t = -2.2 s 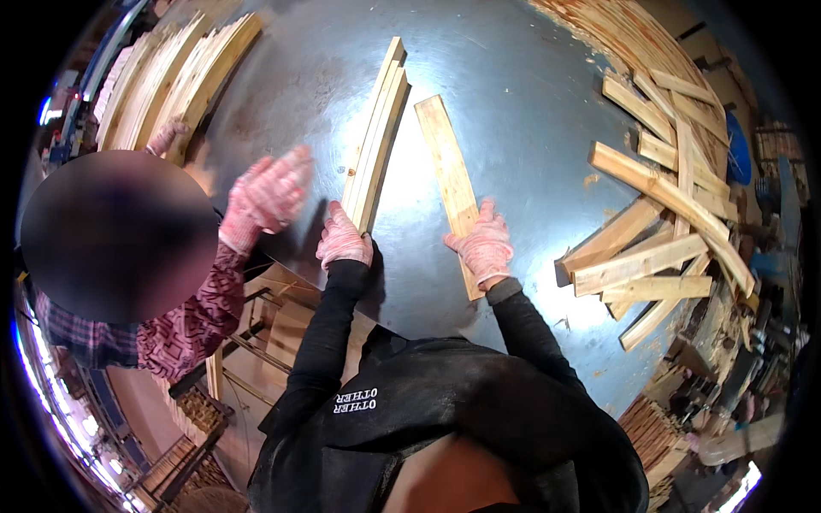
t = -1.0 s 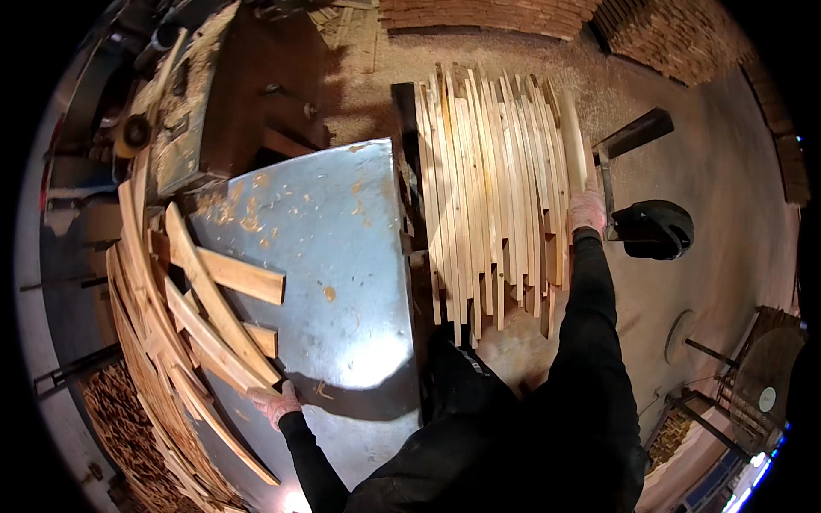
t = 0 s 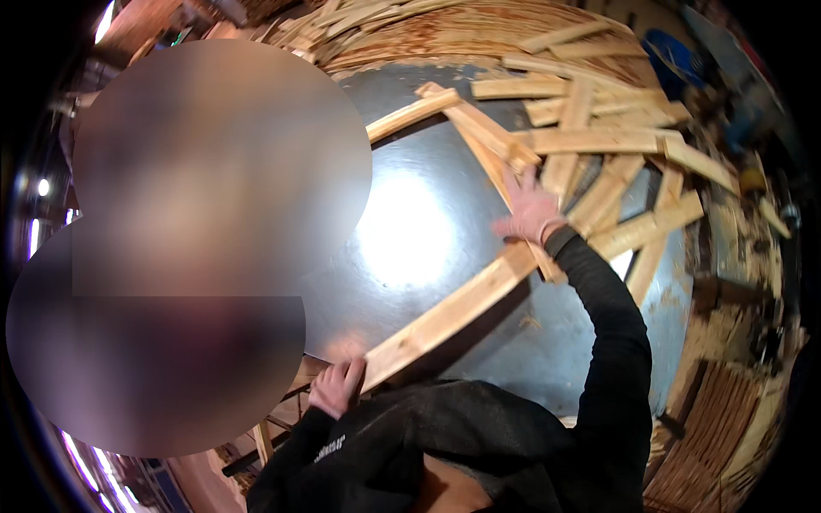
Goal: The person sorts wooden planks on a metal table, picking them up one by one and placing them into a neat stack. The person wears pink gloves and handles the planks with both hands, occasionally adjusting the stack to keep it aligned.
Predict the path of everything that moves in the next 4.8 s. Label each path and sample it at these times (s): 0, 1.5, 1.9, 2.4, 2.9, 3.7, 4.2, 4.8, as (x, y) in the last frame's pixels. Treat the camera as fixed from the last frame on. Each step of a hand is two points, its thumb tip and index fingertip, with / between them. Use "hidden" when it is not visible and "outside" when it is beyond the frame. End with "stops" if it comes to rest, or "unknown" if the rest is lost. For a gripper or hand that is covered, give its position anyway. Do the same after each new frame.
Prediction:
pale wooden planks: (449, 317) (364, 191) (383, 194) (410, 177) (407, 175) (363, 203) (363, 225) (364, 236)
knotty orange wooden plank: hidden (349, 225) (349, 225) (367, 202) (311, 213) (303, 233) stops
curved wooden plank: (485, 131) (423, 126) (416, 160) (411, 183) (410, 184) (369, 217) (366, 238) hidden
curved pale wooden plank: hidden hidden hidden hidden (566, 120) (405, 127) (330, 247) (330, 247)
broad wooden plank: hidden hidden hidden hidden hidden (506, 82) (458, 134) (348, 252)
left hand: (356, 380)/(354, 362) (378, 264)/(392, 253) (394, 257)/(405, 250) (366, 271)/(343, 261) (312, 272)/(292, 264) (370, 284)/(350, 261) (367, 276)/(353, 260) (364, 270)/(361, 260)
right hand: (509, 217)/(513, 170) (401, 202)/(418, 181) (426, 209)/(448, 190) (426, 262)/(453, 227) (418, 263)/(449, 231) (518, 168)/(502, 127) (498, 200)/(471, 179) (379, 308)/(395, 265)

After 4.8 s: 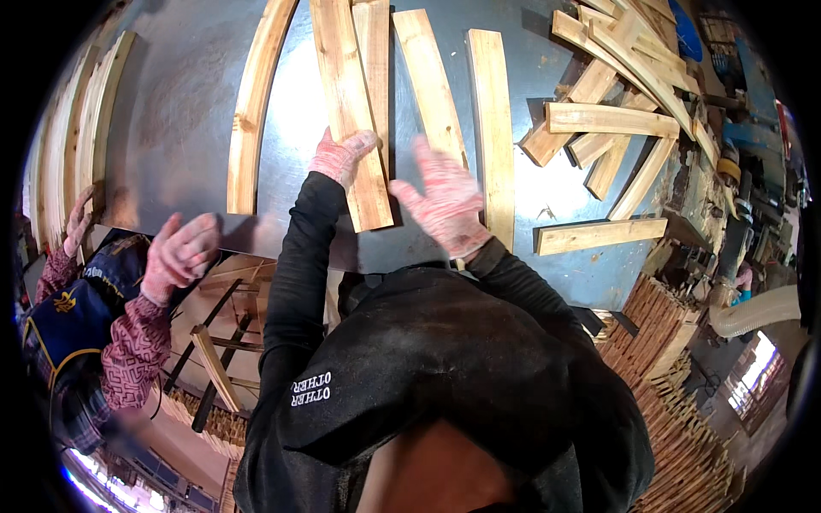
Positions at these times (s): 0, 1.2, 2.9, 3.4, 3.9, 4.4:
pale wooden planks: (372, 90) (359, 24) hidden hidden hidden hidden
flat yellowish wooden plank: (493, 139) (494, 171) hidden hidden hidden hidden
straight wooden plank: hidden hidden (435, 64) (447, 47) (438, 49) (395, 71)
pair of wooden planks: hidden hidden outside (522, 27) (483, 54) (400, 69)
knotty yellowish wooden plank: hidden hidden hidden hidden (608, 34) outside
left hand: (366, 134)/(353, 121) (387, 184)/(362, 136) (449, 113)/(447, 110) (448, 76)/(459, 77) (443, 83)/(458, 94) (421, 119)/(412, 107)
right hand: (399, 188)/(432, 134) (481, 225)/(516, 192) outside (544, 45)/(526, 45) (486, 93)/(493, 78) (489, 12)/outside

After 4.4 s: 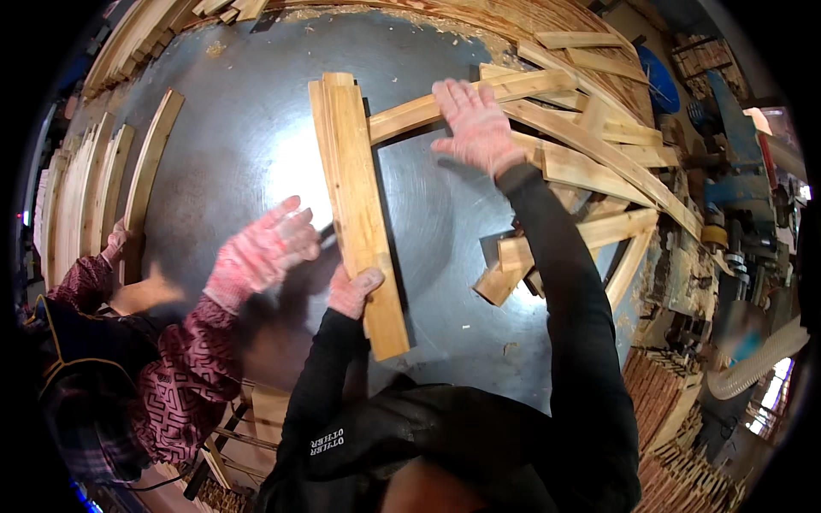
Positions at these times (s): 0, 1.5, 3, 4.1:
straight wooden plank: (355, 215) (270, 218) (270, 218) hidden
pair of wooden planks: (361, 212) (276, 218) hidden hidden
knotty yellowish wooden plank: (462, 103) (427, 103) (246, 224) (246, 224)
slender wooden plank: hidden hidden (304, 333) (204, 181)
left hand: (375, 274)/(370, 257) (386, 261)/(388, 252) (305, 377)/(328, 327) (351, 214)/(340, 189)
right hand: (437, 146)/(440, 95) (430, 107)/(438, 114) (357, 255)/(326, 233) (473, 160)/(473, 139)

